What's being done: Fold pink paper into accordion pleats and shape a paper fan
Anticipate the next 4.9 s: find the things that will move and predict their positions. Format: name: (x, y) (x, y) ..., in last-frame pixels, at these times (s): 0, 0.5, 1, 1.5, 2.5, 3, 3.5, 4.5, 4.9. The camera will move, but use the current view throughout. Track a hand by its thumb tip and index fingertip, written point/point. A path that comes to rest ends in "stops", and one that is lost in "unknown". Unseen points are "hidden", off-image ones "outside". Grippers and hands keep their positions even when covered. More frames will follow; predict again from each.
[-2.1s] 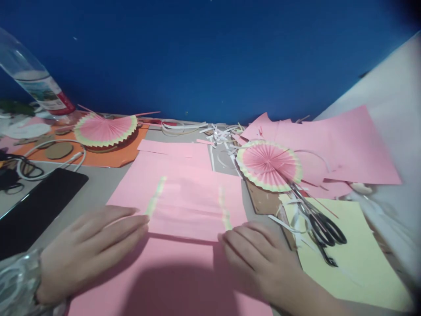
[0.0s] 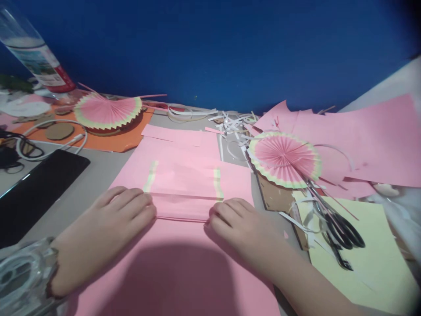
pink paper sheet with yellow edges: (185, 193) (181, 195) (183, 191) (183, 191) (186, 191) (193, 233) (194, 251) (191, 252) (184, 257)
left hand: (139, 217)/(153, 217) (169, 215)/(175, 222) (170, 212)/(163, 216) (167, 211)/(165, 213) (165, 214)/(173, 208) (153, 219)/(160, 219) unknown
right hand: (218, 224)/(213, 228) (206, 223)/(206, 225) (208, 214)/(212, 218) (211, 212)/(214, 216) (224, 215)/(218, 214) (236, 219)/(237, 228) (230, 209)/(238, 224) (213, 222)/(213, 227) (210, 224)/(203, 234)

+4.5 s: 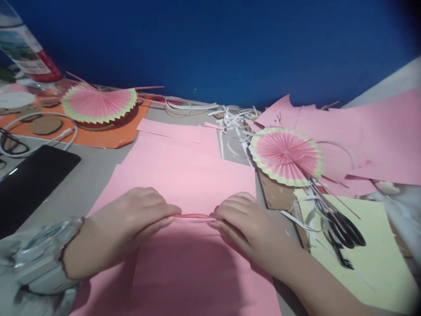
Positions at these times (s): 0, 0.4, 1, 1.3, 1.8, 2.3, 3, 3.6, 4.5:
pink paper sheet with yellow edges: (191, 255) (184, 259) (192, 255) (195, 254) (191, 249) (184, 249) (179, 254) (190, 245) (186, 233)
left hand: (170, 222)/(180, 222) (173, 227)/(172, 240) (171, 219)/(165, 223) (167, 223)/(169, 221) (163, 210)/(160, 218) unknown
right hand: (214, 223)/(213, 228) (211, 224)/(203, 235) (210, 219)/(208, 226) (219, 215)/(218, 222) (221, 214)/(225, 222) (223, 216)/(227, 224) (212, 225)/(213, 226) (219, 216)/(213, 218) (232, 211)/(226, 214)

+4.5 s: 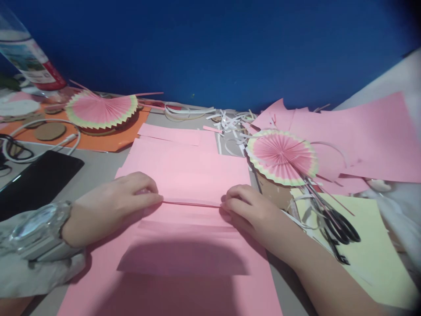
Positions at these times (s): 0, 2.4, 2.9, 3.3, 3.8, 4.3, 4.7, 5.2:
pink paper sheet with yellow edges: (187, 233) hidden (191, 188) stops

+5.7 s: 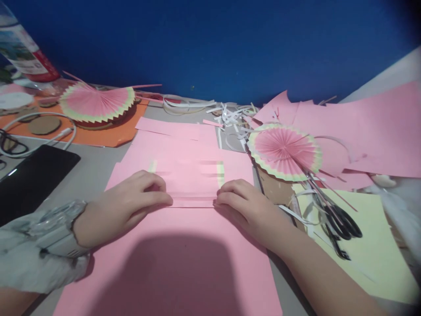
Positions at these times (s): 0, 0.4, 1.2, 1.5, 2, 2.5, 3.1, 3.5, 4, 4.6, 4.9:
pink paper sheet with yellow edges: (188, 184) (188, 185) (188, 247) (190, 251) (186, 258) (185, 258) (183, 251) (184, 247) (186, 233) (183, 220) (186, 218)
left hand: (160, 203)/(170, 205) (163, 214)/(169, 205) (152, 210)/(139, 226) (171, 220)/(170, 227) (183, 224)/(184, 232) (186, 224)/(185, 233) (181, 218)/(166, 229) (174, 216)/(152, 227) (162, 202)/(156, 209) (157, 191)/(153, 196) (158, 191)/(155, 197)
right hand: (222, 205)/(216, 206) (223, 210)/(218, 208) (235, 215)/(237, 221) (213, 225)/(207, 217) (199, 227)/(202, 229) (200, 225)/(198, 229) (205, 219)/(213, 227) (210, 221)/(215, 224) (216, 210)/(222, 214) (221, 204)/(224, 208) (223, 197)/(227, 205)

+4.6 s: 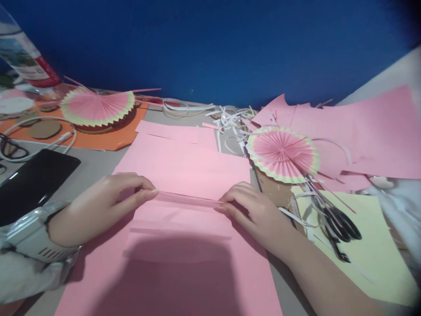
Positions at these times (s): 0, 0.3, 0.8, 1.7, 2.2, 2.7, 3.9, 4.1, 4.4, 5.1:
pink paper sheet with yellow edges: (183, 223) (186, 221) (176, 237) (167, 250) (167, 249) (166, 256) (190, 216) (185, 221) (181, 226) (185, 228)
left hand: (157, 194)/(153, 200) (158, 194)/(155, 200) (174, 218)/(174, 214) (162, 224)/(171, 236) (163, 224)/(170, 237) (165, 226)/(174, 242) (156, 199)/(153, 201) (160, 201)/(165, 202) (167, 209)/(174, 210) (174, 207)/(179, 210)
right hand: (221, 207)/(224, 211) (223, 199)/(227, 208) (205, 222)/(204, 220) (199, 228)/(199, 229) (199, 227)/(199, 225) (199, 230)/(200, 235) (228, 192)/(230, 200) (221, 200)/(219, 203) (214, 209)/(209, 207) (210, 209)/(208, 214)

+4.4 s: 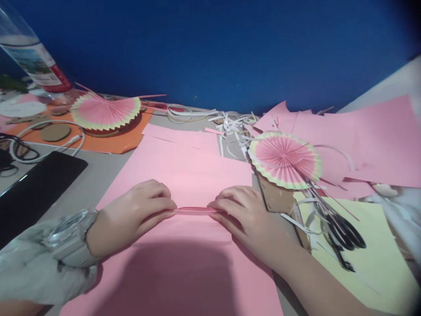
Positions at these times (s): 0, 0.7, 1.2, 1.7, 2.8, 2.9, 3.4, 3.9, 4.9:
pink paper sheet with yellow edges: (184, 230) (188, 231) (190, 231) (191, 222) (191, 223) (192, 219) (192, 216) (192, 221) (188, 217)
left hand: (170, 212)/(177, 214) (177, 211)/(182, 214) (164, 207)/(164, 209) (156, 199)/(162, 199) (151, 203)/(154, 207) (152, 199)/(157, 200) (152, 196)/(157, 197) (150, 200)/(156, 204) (161, 213)/(166, 194)
right hand: (217, 214)/(212, 211) (213, 214)/(211, 218) (220, 210)/(222, 216) (230, 205)/(224, 210) (235, 210)/(234, 216) (235, 207)/(232, 210) (234, 202)/(231, 204) (241, 209)/(231, 214) (228, 205)/(231, 208)

